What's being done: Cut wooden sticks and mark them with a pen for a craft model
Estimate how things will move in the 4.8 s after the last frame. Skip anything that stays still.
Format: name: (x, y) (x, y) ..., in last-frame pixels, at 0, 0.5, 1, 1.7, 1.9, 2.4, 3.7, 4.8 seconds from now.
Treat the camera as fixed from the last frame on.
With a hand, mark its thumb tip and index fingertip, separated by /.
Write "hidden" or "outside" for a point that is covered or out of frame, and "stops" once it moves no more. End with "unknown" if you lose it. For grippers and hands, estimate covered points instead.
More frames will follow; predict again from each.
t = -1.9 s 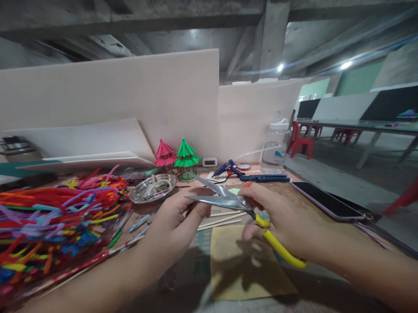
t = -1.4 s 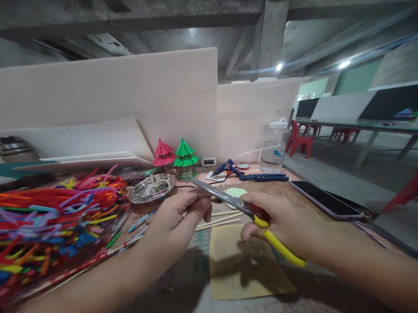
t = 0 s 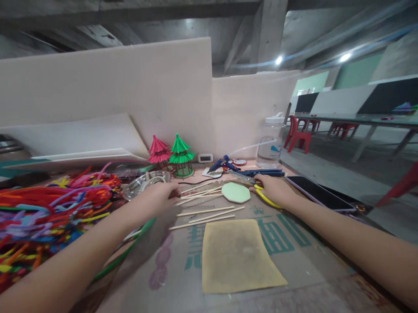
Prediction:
scissors with yellow and red handles: (252, 184) (255, 185) (254, 185) (262, 155) (253, 166) (243, 196) (238, 206) (239, 208)
thin wooden stick: (199, 195) (208, 195) (208, 195) hidden hidden hidden hidden hidden
thin wooden stick: (206, 211) (206, 211) (213, 209) (217, 194) (216, 196) (199, 193) (196, 198) (197, 203)
left hand: (178, 198)/(177, 199) (193, 207)/(194, 211) (201, 210)/(200, 216) (203, 198)/(208, 202) (205, 200)/(207, 205) (201, 198)/(209, 198) (197, 198)/(197, 217) (195, 199)/(197, 219)
right hand: (251, 188)/(255, 183) (251, 187)/(255, 182) (250, 187)/(255, 181) (248, 163)/(245, 163) (238, 184)/(238, 181) (225, 214)/(227, 197) (226, 230)/(235, 212) (226, 235)/(231, 213)

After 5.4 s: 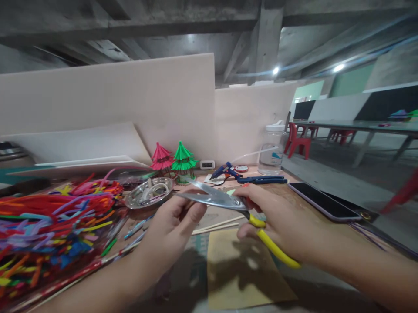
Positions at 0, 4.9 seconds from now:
scissors with yellow and red handles: (240, 206) (234, 171)
thin wooden stick: (209, 206) (170, 169)
left hand: (209, 199)/(208, 209) (169, 175)/(184, 172)
right hand: (234, 231)/(234, 202) (219, 192)/(215, 177)

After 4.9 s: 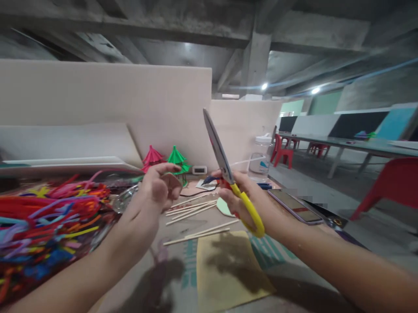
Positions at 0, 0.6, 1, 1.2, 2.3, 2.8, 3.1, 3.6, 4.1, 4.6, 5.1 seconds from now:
scissors with yellow and red handles: (230, 178) (236, 198) (237, 199) (232, 206) (228, 209) (230, 209) (238, 195) (246, 185) (244, 189) (240, 190) (243, 186)
thin wooden stick: (174, 174) (168, 238) (198, 199) (192, 191) (194, 211) (198, 209) (197, 198) (199, 211) (198, 209) hidden hidden
thin wooden stick: (212, 229) (212, 229) (212, 229) (212, 229) (212, 229) (212, 229) (212, 229) (212, 229) (212, 229) (217, 229) (195, 230)
left hand: (174, 179)/(185, 177) (179, 177)/(184, 173) (201, 201)/(207, 216) (195, 195)/(196, 210) (190, 204)/(193, 218) (197, 201)/(200, 219) (197, 198)/(202, 205) (185, 200)/(177, 203) (186, 215)/(184, 215) (206, 234)/(210, 233) (188, 201)/(189, 203)
right hand: (216, 197)/(212, 183) (224, 211)/(224, 191) (223, 214)/(223, 192) (222, 227)/(220, 200) (220, 232)/(217, 204) (221, 229)/(218, 203) (224, 207)/(231, 196) (232, 193)/(238, 183) (231, 199)/(239, 189) (228, 203)/(236, 193) (230, 199)/(238, 187)

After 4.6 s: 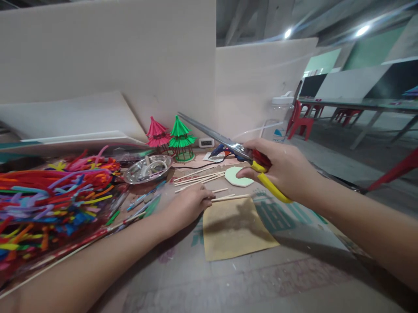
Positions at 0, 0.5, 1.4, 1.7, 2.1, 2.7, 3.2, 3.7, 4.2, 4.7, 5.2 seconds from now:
scissors with yellow and red handles: (247, 156) (251, 151) (253, 152) (253, 148) (243, 162) (236, 169) (235, 177) (235, 177) (236, 179) (244, 165) (235, 177)
thin wooden stick: (221, 197) (199, 198) (201, 169) (217, 179) (216, 173) (190, 162) (192, 179) (194, 179) (198, 180) (188, 155) (190, 173)
left hand: (210, 201)/(215, 201) (189, 171)/(191, 174) (191, 167)/(191, 174) (206, 181)/(204, 191) (203, 180)/(209, 189) (183, 161)/(195, 159) (189, 174)/(200, 174) (189, 173)/(197, 181) (191, 174)/(193, 190) (184, 159)/(193, 177) (192, 167)/(202, 176)
right hand: (232, 170)/(241, 161) (234, 165)/(244, 153) (236, 163)/(243, 153) (236, 168)/(234, 156) (225, 180)/(228, 165) (226, 195)/(226, 165) (224, 199)/(222, 168) (224, 202)/(220, 168) (224, 204)/(222, 177) (223, 192)/(232, 164) (223, 205)/(220, 171)

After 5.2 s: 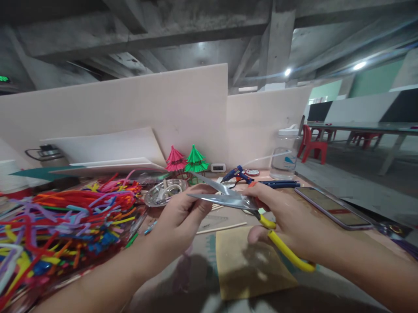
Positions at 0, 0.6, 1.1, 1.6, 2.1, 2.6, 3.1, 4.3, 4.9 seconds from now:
scissors with yellow and red handles: (250, 205) (252, 208) (252, 207) (249, 203) (250, 205) (254, 203) (249, 204) (250, 203) (262, 204)
thin wooden stick: (215, 202) (216, 208) (220, 198) (214, 202) (213, 203) (212, 190) (212, 201) (214, 203) (225, 198)
left hand: (216, 196)/(222, 203) (213, 204)/(222, 207) (212, 199)/(223, 205) (214, 193)/(214, 207) (209, 199)/(212, 214) (209, 191)/(212, 209) (209, 193)/(210, 215) (215, 196)/(221, 200) (225, 200)/(228, 203)
right hand: (241, 233)/(236, 199) (241, 233)/(241, 207) (242, 223)/(241, 202) (240, 231)/(238, 195) (241, 232)/(238, 202) (240, 225)/(240, 196) (240, 234)/(235, 197) (244, 225)/(235, 194) (254, 220)/(254, 202)

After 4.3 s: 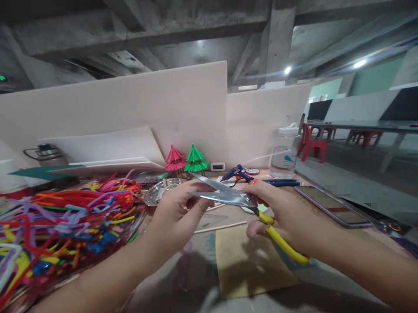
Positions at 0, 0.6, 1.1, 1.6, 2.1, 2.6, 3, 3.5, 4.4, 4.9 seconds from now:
scissors with yellow and red handles: (250, 202) (262, 202) (282, 238) (283, 247) (280, 246) (281, 250) (283, 236) (260, 213) (256, 214) (256, 216)
thin wooden stick: (213, 202) (225, 196) (233, 222) (238, 233) (238, 236) (239, 237) (236, 223) (227, 211) (231, 209) (230, 212)
left hand: (214, 194)/(220, 199) (224, 199)/(227, 202) (228, 226)/(234, 225) (236, 233)/(243, 238) (241, 236)/(248, 245) (239, 235)/(246, 244) (233, 223)/(236, 245) (228, 210)/(237, 211) (225, 212)/(230, 216) (230, 212)/(233, 217)
right hand: (244, 223)/(235, 193) (254, 218)/(254, 201) (276, 259)/(273, 233) (273, 273)/(273, 243) (274, 280)/(272, 244) (271, 280)/(271, 247) (274, 260)/(270, 230) (257, 227)/(258, 212) (253, 230)/(254, 210) (253, 232)/(254, 210)

